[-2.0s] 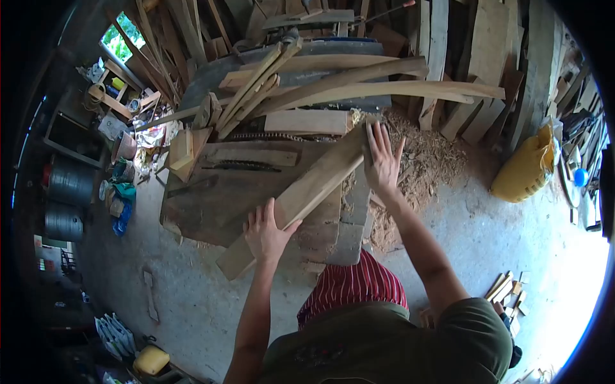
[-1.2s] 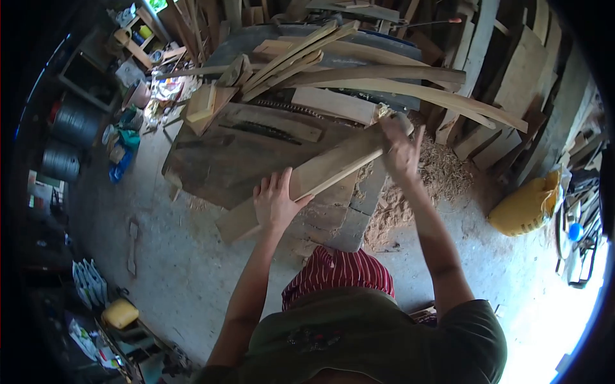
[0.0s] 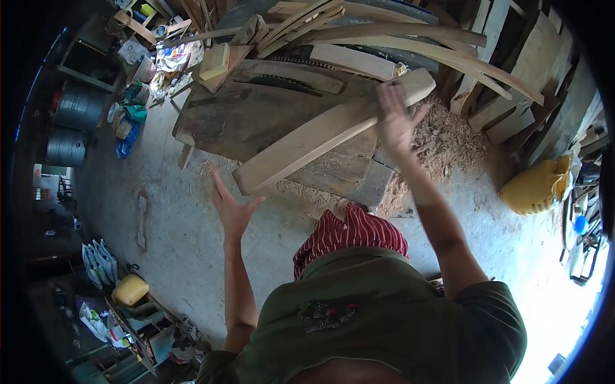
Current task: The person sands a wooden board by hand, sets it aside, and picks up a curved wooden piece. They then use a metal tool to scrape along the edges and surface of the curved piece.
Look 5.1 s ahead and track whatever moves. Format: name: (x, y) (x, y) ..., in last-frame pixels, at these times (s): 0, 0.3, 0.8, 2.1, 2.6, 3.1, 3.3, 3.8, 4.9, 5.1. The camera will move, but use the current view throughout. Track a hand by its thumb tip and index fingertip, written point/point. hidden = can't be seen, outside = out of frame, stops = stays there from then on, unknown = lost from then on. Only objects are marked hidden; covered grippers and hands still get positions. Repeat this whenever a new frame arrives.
smooth short wooden board: (329, 131) (329, 130) (333, 126) (340, 124) (337, 125) (333, 127) (335, 127) (337, 124) (326, 130) (325, 131)
dark sandpaper sheet: (388, 99) (293, 160) (237, 194) (433, 60) (423, 79) (416, 76) (369, 119) (385, 92) (317, 125) (326, 120)
left hand: (264, 193)/(220, 167) (269, 187)/(247, 171) (257, 186)/(245, 176) (251, 172)/(257, 188) (247, 170)/(252, 185) (243, 173)/(254, 171) (243, 172)/(253, 170) (240, 173)/(249, 169) stops
right hand: (375, 108)/(376, 89) (324, 153)/(304, 137) (249, 206)/(236, 180) (431, 55)/(428, 63) (417, 78)/(423, 63) (408, 80)/(414, 65) (374, 123)/(369, 100) (391, 100)/(384, 80) (326, 136)/(314, 115) (328, 136)/(316, 114)

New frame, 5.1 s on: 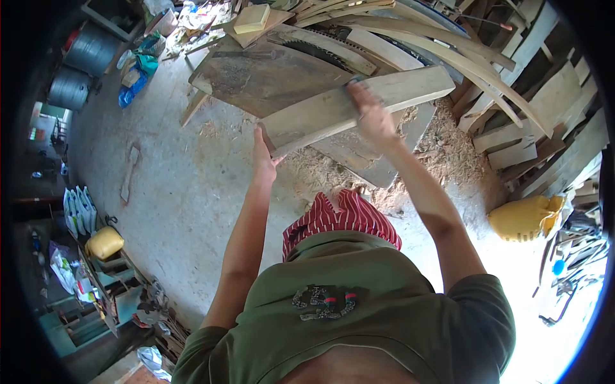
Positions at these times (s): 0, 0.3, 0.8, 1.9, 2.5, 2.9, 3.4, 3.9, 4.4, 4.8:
smooth short wooden board: (352, 106) (365, 97) (367, 101) (374, 100) (378, 96) (380, 95) (380, 98) (382, 99) (382, 93) (378, 91)
dark sandpaper sheet: (357, 94) (277, 137) (308, 134) (427, 83) (440, 74) (442, 69) (456, 83) (463, 100) (456, 93) (447, 71)
left hand: (254, 126)/(265, 127) (254, 124)/(274, 122) (255, 126)/(265, 128) (348, 130)/(340, 87) (350, 129)/(348, 89) (349, 129)/(350, 90) (346, 130)/(353, 92) stops
right hand: (356, 109)/(349, 86) (292, 144)/(283, 122) (322, 139)/(315, 116) (423, 93)/(423, 72) (441, 81)/(445, 68) (444, 76)/(442, 64) (453, 90)/(452, 75) (458, 99)/(458, 84) (454, 93)/(452, 77) (447, 76)/(445, 61)

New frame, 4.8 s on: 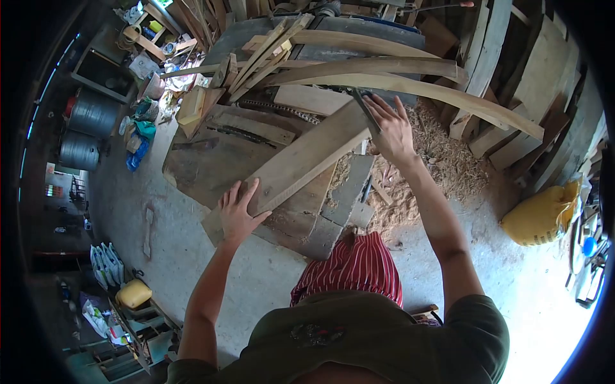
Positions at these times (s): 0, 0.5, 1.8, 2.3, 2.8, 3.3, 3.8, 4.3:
smooth short wooden board: (293, 166) (293, 172) (289, 174) (288, 172) (293, 173) (280, 179) (274, 183) (283, 185)
dark sandpaper sheet: (368, 112) (379, 127) (383, 136) (372, 115) (435, 163) (408, 125) (383, 103) (263, 190)
left hand: (267, 212)/(256, 180) (263, 213)/(256, 180) (262, 213)/(257, 181) (261, 212)/(256, 179) (262, 212)/(255, 179) (204, 215)/(207, 210) (204, 211)/(200, 217) (218, 230)/(201, 208)
right hand: (368, 119)/(363, 100) (372, 129)/(369, 111) (377, 141)/(375, 121) (373, 127)/(371, 110) (421, 164)/(422, 157) (400, 125)/(402, 121) (377, 111)/(394, 124) (287, 194)/(261, 177)

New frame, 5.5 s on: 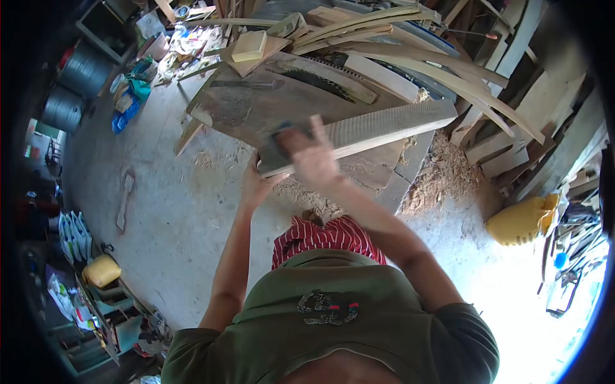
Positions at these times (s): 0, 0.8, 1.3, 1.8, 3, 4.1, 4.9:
smooth short wooden board: (356, 135) (360, 133) (363, 131) (376, 131) (451, 202) (522, 183) (511, 147)
dark sandpaper sheet: (286, 141) (420, 112) (427, 108) (448, 117) (492, 214) (522, 211) (533, 190)
left hand: (285, 174)/(268, 150) (287, 177)/(270, 153) (287, 177)/(269, 153) (248, 159)/(262, 159) (408, 148)/(402, 141) (534, 159)/(527, 154) (511, 144)/(499, 143)
right hand: (303, 153)/(291, 135) (410, 119)/(412, 103) (426, 117)/(429, 102) (454, 108)/(446, 110) (496, 225)/(492, 213) (531, 213)/(524, 209) (535, 184)/(530, 188)

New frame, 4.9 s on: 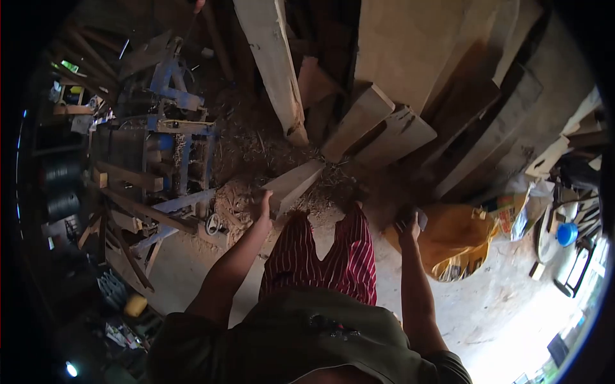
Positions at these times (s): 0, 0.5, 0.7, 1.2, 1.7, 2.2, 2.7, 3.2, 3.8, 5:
smooth short wooden board: (293, 184) (297, 139) (300, 132) (325, 129) (351, 149) (326, 145) (288, 117) (283, 123) stops
dark sandpaper sheet: (415, 219) (395, 180) (360, 168) (359, 132) (372, 140) (331, 146) (341, 125) (348, 151) (341, 141) (344, 183)
long curved plank with bark edge: hidden hidden hidden hidden (458, 136) (458, 136) (458, 136) (458, 136) (458, 136) (463, 119)
left hand: (272, 191)/(253, 195) (296, 128)/(278, 133) (302, 121)/(290, 129) (347, 109)/(340, 112) (344, 135)/(347, 147) (313, 135)/(329, 131) (278, 111)/(289, 113) (272, 113)/(286, 120) (262, 105)/(268, 111) (347, 173)/(342, 177)
right hand: (417, 211)/(412, 212) (391, 173)/(393, 181) (357, 160)/(359, 169) (349, 131)/(356, 136) (371, 136)/(377, 139) (330, 148)/(330, 142) (334, 126)/(339, 123) (340, 151)/(343, 162) (332, 142)/(336, 148) (476, 106)/(483, 114)

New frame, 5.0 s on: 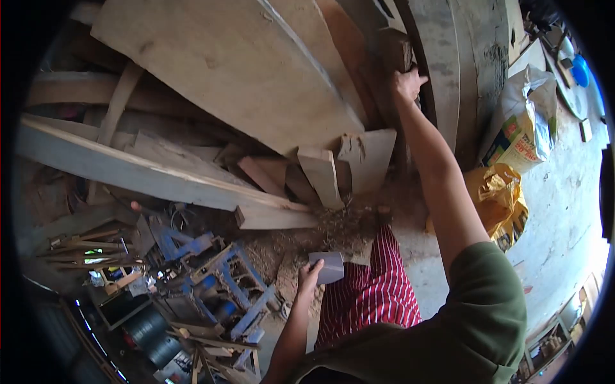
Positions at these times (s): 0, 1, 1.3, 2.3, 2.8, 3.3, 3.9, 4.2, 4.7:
dark sandpaper sheet: (327, 267) (336, 286) (337, 299) (326, 382) outside outside outside outside outside
long curved plank with bark edge: (402, 91) (351, 225) (358, 233) (318, 360) outside outside (252, 378) (246, 372) (247, 371)
left hand: (322, 260)/(324, 260) (332, 279)/(334, 280) (327, 292)/(330, 290) (331, 382)/(323, 379) outside outside outside outside/(239, 382) outside/(241, 380)
right hand: (396, 75)/(411, 72) (341, 251)/(337, 228) (364, 257)/(347, 242) outside/(307, 375) outside (273, 361)/(278, 355) (247, 374)/(249, 368) (247, 377)/(250, 369) (239, 372)/(244, 369)

